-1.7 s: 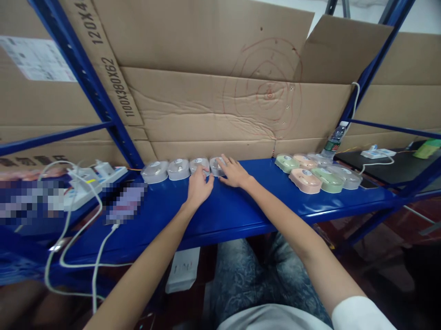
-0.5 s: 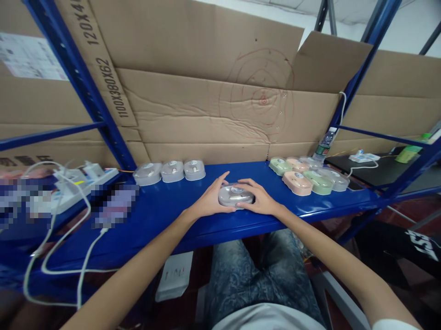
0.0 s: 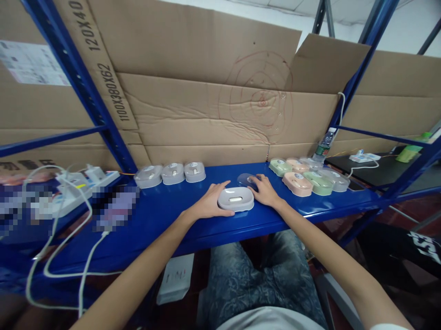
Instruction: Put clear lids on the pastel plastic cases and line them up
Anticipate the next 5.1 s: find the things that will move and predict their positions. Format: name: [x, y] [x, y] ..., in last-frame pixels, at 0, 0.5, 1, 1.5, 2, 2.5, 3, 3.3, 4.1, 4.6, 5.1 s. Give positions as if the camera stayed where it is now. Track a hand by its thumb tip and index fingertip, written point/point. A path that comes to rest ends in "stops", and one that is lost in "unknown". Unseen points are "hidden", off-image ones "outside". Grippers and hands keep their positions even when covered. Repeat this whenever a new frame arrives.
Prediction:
grey oval plastic case: [236, 201] [232, 202] [237, 202] [237, 203] [233, 204] [236, 203] [239, 204] [235, 205] [237, 204] [237, 203] [260, 175]
clear oval lid: [248, 181] [249, 181] [249, 181] [249, 181] [249, 181] [245, 180] [244, 180] [235, 199] [237, 199] [237, 198] [260, 172]
grey slotted case insert: [236, 197] [233, 198] [244, 180] [241, 185] [233, 199] [236, 200] [240, 201] [236, 202] hidden hidden hidden
right hand: [248, 185]/[249, 178] [236, 214]/[231, 192] [252, 182]/[248, 180] [248, 189]/[245, 184] [239, 211]/[233, 192] [247, 188]/[245, 172] [251, 186]/[245, 172] [241, 214]/[231, 198] [241, 212]/[232, 196] [239, 208]/[237, 192] [258, 183]/[266, 172]

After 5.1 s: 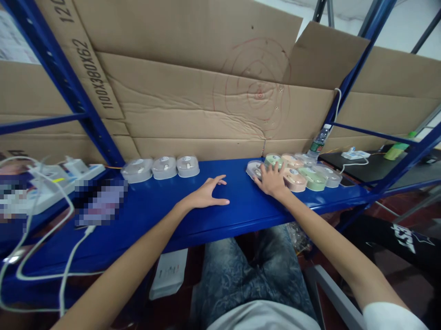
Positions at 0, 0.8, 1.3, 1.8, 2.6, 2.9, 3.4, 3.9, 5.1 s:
grey oval plastic case: [256, 171] [258, 162] [258, 161] [261, 163] stops
clear oval lid: [256, 167] [258, 158] [258, 158] [261, 159] stops
grey oval plastic case: [187, 168] [187, 168] [187, 168] [190, 165] [228, 188] [228, 190] stops
clear oval lid: [187, 163] [187, 163] [187, 163] [190, 161] [228, 184] [229, 185] [236, 173] stops
left hand: [229, 203]/[228, 175] [229, 197]/[229, 179] [225, 192]/[225, 178] [208, 176]/[200, 163] [228, 200]/[226, 172] [225, 201]/[223, 170] [224, 205]/[228, 182] [226, 205]/[227, 178] [225, 206]/[227, 182]
right hand: [254, 179]/[262, 167] [257, 166]/[267, 157] [253, 166]/[266, 155] [239, 180]/[244, 165] [230, 200]/[230, 174] [230, 195]/[228, 175] [242, 175]/[246, 169] [227, 200]/[225, 182] [240, 178]/[235, 168]

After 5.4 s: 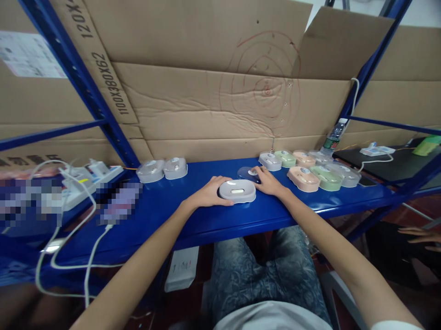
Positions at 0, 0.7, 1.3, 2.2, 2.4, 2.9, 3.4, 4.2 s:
grey oval plastic case: [237, 192] [234, 193] [237, 193] [238, 192] [239, 192] [276, 178] [275, 176] [280, 179]
clear oval lid: [249, 174] [233, 182] [237, 187] [238, 187] [239, 187] [276, 174] [275, 171] [280, 174]
grey oval plastic case: [175, 169] [175, 169] [175, 169] [175, 169] [175, 169] [175, 169] [176, 167] [227, 190]
clear oval lid: [175, 164] [175, 164] [175, 164] [175, 164] [175, 164] [175, 164] [176, 163] [227, 184]
left hand: [234, 205]/[235, 183] [233, 203]/[225, 168] [234, 204]/[233, 177] [234, 204]/[234, 177] [234, 203]/[234, 177] [231, 196]/[230, 174] [195, 173]/[188, 160] [229, 198]/[230, 180]
right hand: [250, 182]/[250, 172] [238, 190]/[229, 173] [241, 198]/[233, 187] [244, 196]/[236, 183] [243, 199]/[237, 182] [273, 185]/[276, 172] [271, 179]/[278, 166] [229, 200]/[226, 178]

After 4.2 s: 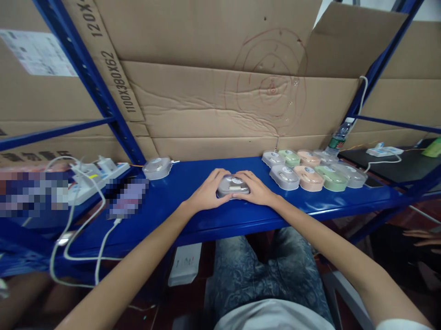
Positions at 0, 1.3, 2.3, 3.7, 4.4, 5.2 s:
clear oval lid: [232, 182] [246, 172] [246, 172] [249, 171] [232, 186] [232, 186]
grey slotted case insert: [232, 186] [231, 188] [249, 165] [233, 188] [233, 188] hidden
left hand: [233, 196]/[234, 178] [232, 204]/[230, 174] [230, 203]/[228, 171] [227, 203]/[227, 181] stops
right hand: [233, 198]/[231, 177] [232, 202]/[228, 185] [258, 164]/[251, 169] [248, 177]/[250, 165] [236, 197]/[229, 181] [235, 197]/[227, 182]

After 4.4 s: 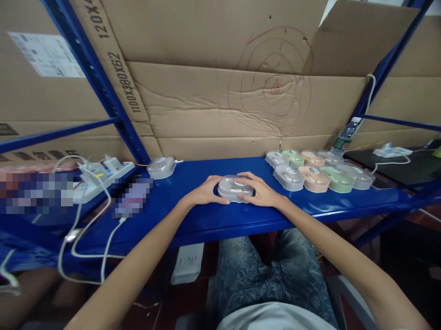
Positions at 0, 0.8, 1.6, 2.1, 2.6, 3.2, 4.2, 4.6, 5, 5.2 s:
grey oval plastic case: [236, 191] [235, 191] [238, 182] [260, 164] stops
clear oval lid: [236, 185] [235, 185] [238, 176] [260, 159] stops
grey oval plastic case: [161, 169] [161, 169] [161, 169] [165, 165] [168, 164] [200, 165] [230, 193] [227, 193] [231, 196] [232, 194]
clear oval lid: [161, 164] [161, 164] [161, 164] [165, 160] [168, 160] [200, 161] [246, 173] [251, 175] stops
grey slotted case insert: hidden hidden hidden hidden hidden hidden [230, 189] [228, 190] [231, 181] [234, 175]
left hand: [229, 204]/[230, 181] [228, 204]/[230, 180] [223, 198]/[223, 175] [178, 171]/[167, 163] [180, 170]/[163, 161] [204, 176]/[196, 160] [229, 206]/[230, 176] [227, 205]/[230, 177] [230, 207]/[226, 171] [227, 207]/[227, 178]
right hand: [239, 197]/[232, 180] [238, 197]/[230, 181] [239, 187]/[237, 172] [255, 165]/[263, 159] [255, 165]/[262, 154] [240, 170]/[245, 151] [247, 176]/[249, 168] [229, 203]/[226, 185] [237, 181]/[234, 176] [242, 173]/[238, 172]

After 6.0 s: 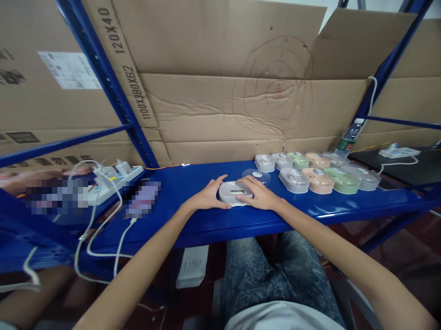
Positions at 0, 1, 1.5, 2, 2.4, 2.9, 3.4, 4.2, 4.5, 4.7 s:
grey oval plastic case: [234, 195] [238, 193] [237, 195] [237, 195] [236, 195] [237, 194] [235, 195] [239, 192] [246, 193] [244, 190]
clear oval lid: [256, 176] [244, 177] [237, 189] [237, 189] [236, 190] [237, 189] [235, 189] [239, 187] [246, 188] [243, 184]
left hand: [231, 208]/[230, 175] [232, 206]/[230, 174] [232, 207]/[229, 173] [232, 207]/[230, 175] [232, 207]/[231, 175] [231, 207]/[231, 175] [231, 206]/[231, 176] [232, 203]/[236, 174] [251, 209]/[257, 184] [257, 200]/[259, 187]
right hand: [237, 198]/[235, 184] [246, 183]/[243, 170] [238, 201]/[231, 183] [239, 201]/[230, 185] [238, 198]/[230, 183] [239, 200]/[229, 184] [237, 201]/[228, 184] [240, 200]/[242, 174] [270, 188]/[267, 170] [284, 186]/[286, 168]

